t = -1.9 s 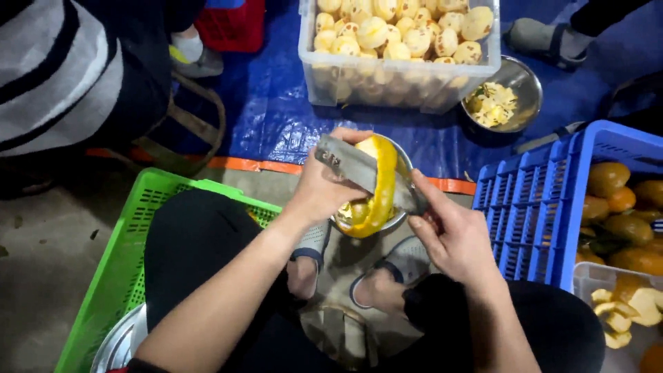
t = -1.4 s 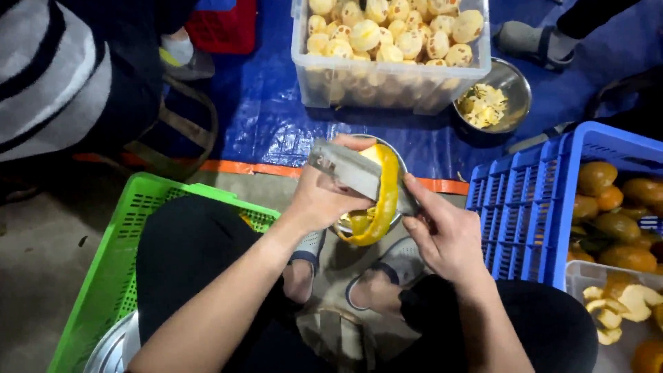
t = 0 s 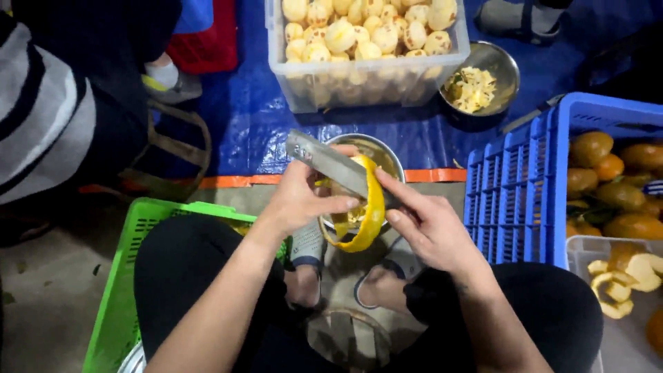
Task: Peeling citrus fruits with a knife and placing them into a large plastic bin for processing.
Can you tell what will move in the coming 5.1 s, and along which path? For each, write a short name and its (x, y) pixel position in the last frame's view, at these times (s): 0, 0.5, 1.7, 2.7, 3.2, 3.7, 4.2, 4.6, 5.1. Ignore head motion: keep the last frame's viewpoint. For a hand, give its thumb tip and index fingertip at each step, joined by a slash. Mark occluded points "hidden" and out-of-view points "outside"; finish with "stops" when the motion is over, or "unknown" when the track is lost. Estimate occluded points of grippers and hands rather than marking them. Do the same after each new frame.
citrus fruit: (352, 174) (343, 171) (352, 178) (342, 168) (349, 175) (345, 169) stops
steel kitchen knife: (349, 174) (337, 183) (378, 182) (339, 175) (345, 181) (331, 181) (338, 175) (338, 175) (334, 170)
left hand: (359, 210)/(355, 154) (349, 205)/(344, 146) (360, 200)/(351, 153) (355, 207)/(344, 150) (362, 217)/(362, 152) (354, 201)/(348, 143) (359, 207)/(350, 141) (356, 207)/(351, 139) (356, 205)/(347, 130)
right hand: (391, 210)/(376, 168) (385, 217)/(376, 176) (408, 196)/(385, 168) (388, 212)/(383, 167) (398, 215)/(386, 167) (382, 212)/(369, 172) (391, 212)/(385, 171) (395, 214)/(384, 169) (390, 206)/(372, 167)

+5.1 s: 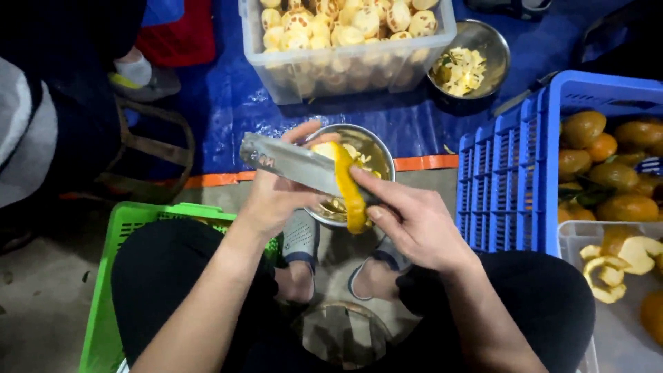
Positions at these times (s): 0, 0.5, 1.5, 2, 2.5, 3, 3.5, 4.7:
citrus fruit: (323, 163) (316, 157) (329, 162) (316, 159) (317, 168) (322, 174) (338, 175) (315, 174)
steel kitchen knife: (311, 170) (315, 176) (308, 166) (325, 169) (329, 170) (338, 153) (349, 146) (337, 162)
left hand: (336, 206)/(324, 125) (330, 204)/(316, 132) (335, 202)/(329, 143) (333, 199)/(320, 138) (334, 191)/(323, 143) (336, 199)/(326, 151) (350, 206)/(332, 139) (338, 197)/(316, 154)
right hand: (372, 205)/(351, 164) (373, 207)/(362, 162) (370, 205)/(351, 168) (373, 211)/(364, 161) (370, 217)/(363, 172) (376, 210)/(365, 166) (384, 203)/(370, 161) (374, 207)/(365, 154)

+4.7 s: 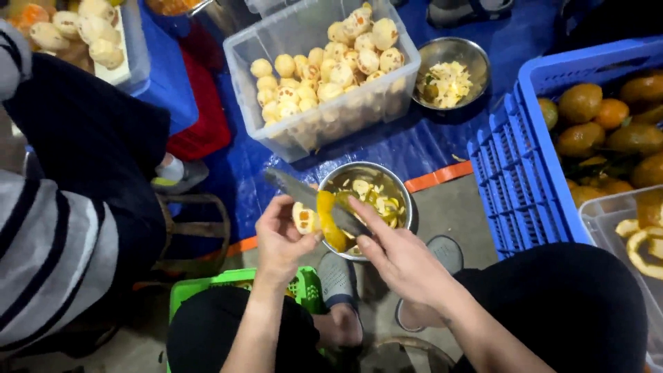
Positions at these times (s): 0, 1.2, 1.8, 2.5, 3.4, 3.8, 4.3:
citrus fruit: (308, 217) (344, 209) outside (291, 205) (270, 198) (273, 204) (277, 210)
steel kitchen knife: (319, 202) (188, 265) (240, 281) (338, 203) (312, 229) (315, 227) (319, 212)
left hand: (332, 232)/(305, 198) (251, 260)/(235, 210) outside/(130, 294) (306, 226)/(273, 187) (296, 220)/(245, 197) (296, 224)/(249, 202) (297, 230)/(254, 198)
right hand: (361, 233)/(343, 188) (311, 264)/(242, 209) (258, 278)/(234, 254) (380, 247)/(371, 195) (361, 268)/(347, 218) (365, 262)/(355, 207) (370, 250)/(356, 198)

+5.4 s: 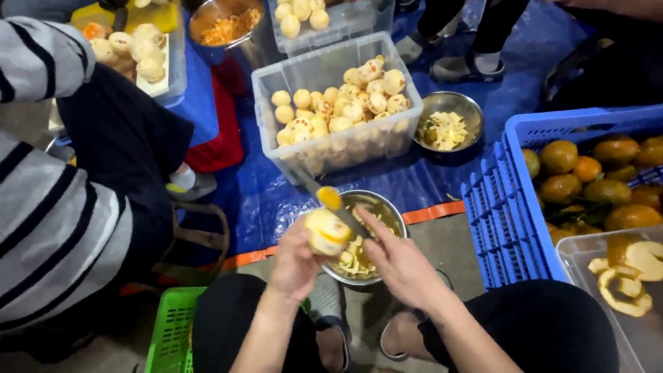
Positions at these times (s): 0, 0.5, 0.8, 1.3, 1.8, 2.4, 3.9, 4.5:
citrus fruit: (326, 232) (305, 211) (304, 213) (289, 212) (290, 219) (290, 229) (305, 215) (302, 216)
steel kitchen knife: (334, 205) (343, 215) (324, 229) (323, 229) (317, 231) (319, 240) (344, 223) (334, 237)
left hand: (306, 230)/(323, 214) (316, 228)/(286, 200) (319, 232)/(284, 206) (308, 232)/(271, 209) (289, 239)/(286, 203) (266, 240)/(303, 207) (320, 233)/(293, 196) (315, 246)/(297, 198)
right hand: (365, 243)/(355, 208) (373, 253)/(367, 212) (359, 267)/(355, 222) (358, 265)/(358, 220) (358, 267)/(355, 218) (366, 271)/(360, 218) (374, 249)/(363, 214) (375, 267)/(373, 220)

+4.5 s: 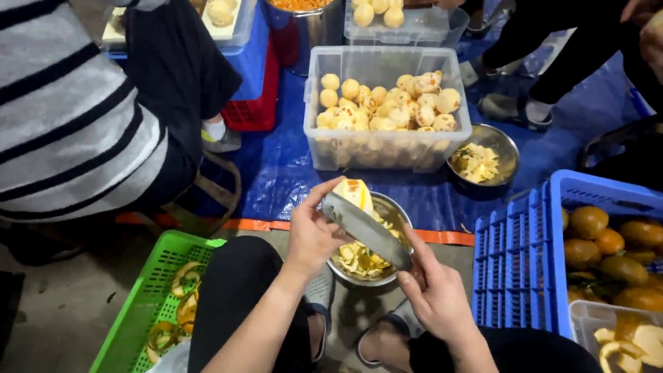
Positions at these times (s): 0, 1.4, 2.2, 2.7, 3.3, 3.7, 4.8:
citrus fruit: (350, 201) (357, 208) (365, 214) (373, 217) (364, 210) (373, 215) (384, 219)
left hand: (359, 234)/(347, 182) (368, 244)/(355, 193) (370, 247)/(366, 196) (381, 247)/(378, 199) (368, 241)/(363, 193) (375, 246)/(372, 199) (380, 250)/(381, 197)

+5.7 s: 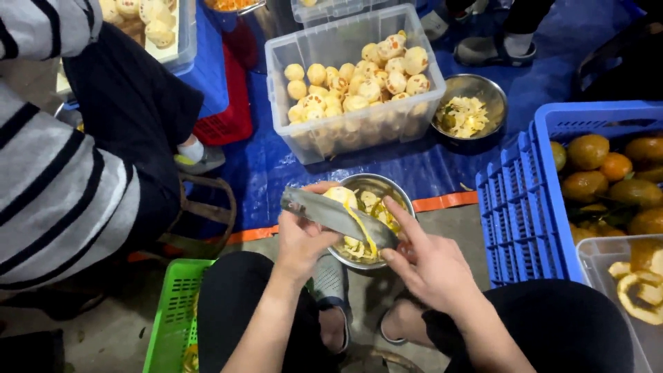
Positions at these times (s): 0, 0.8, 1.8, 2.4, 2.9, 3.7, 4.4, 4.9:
citrus fruit: (338, 206) (341, 208) (304, 199) (301, 208) (305, 201) (297, 205) (293, 204) (293, 197)
steel kitchen knife: (341, 219) (341, 214) (387, 238) (390, 245) (392, 236) (387, 228) (405, 235) (410, 245)
left hand: (348, 234)/(336, 189) (347, 239)/(335, 187) (308, 220)/(290, 180) (294, 195)/(299, 185) (314, 217)/(297, 181) (294, 207)/(294, 182) (277, 202)/(289, 185) (269, 203)/(282, 183)
right hand: (385, 250)/(389, 199) (387, 249)/(385, 197) (397, 262)/(402, 222) (398, 260)/(399, 230) (414, 246)/(404, 222) (416, 255)/(420, 245) (427, 260)/(426, 242) (416, 262)/(422, 270)

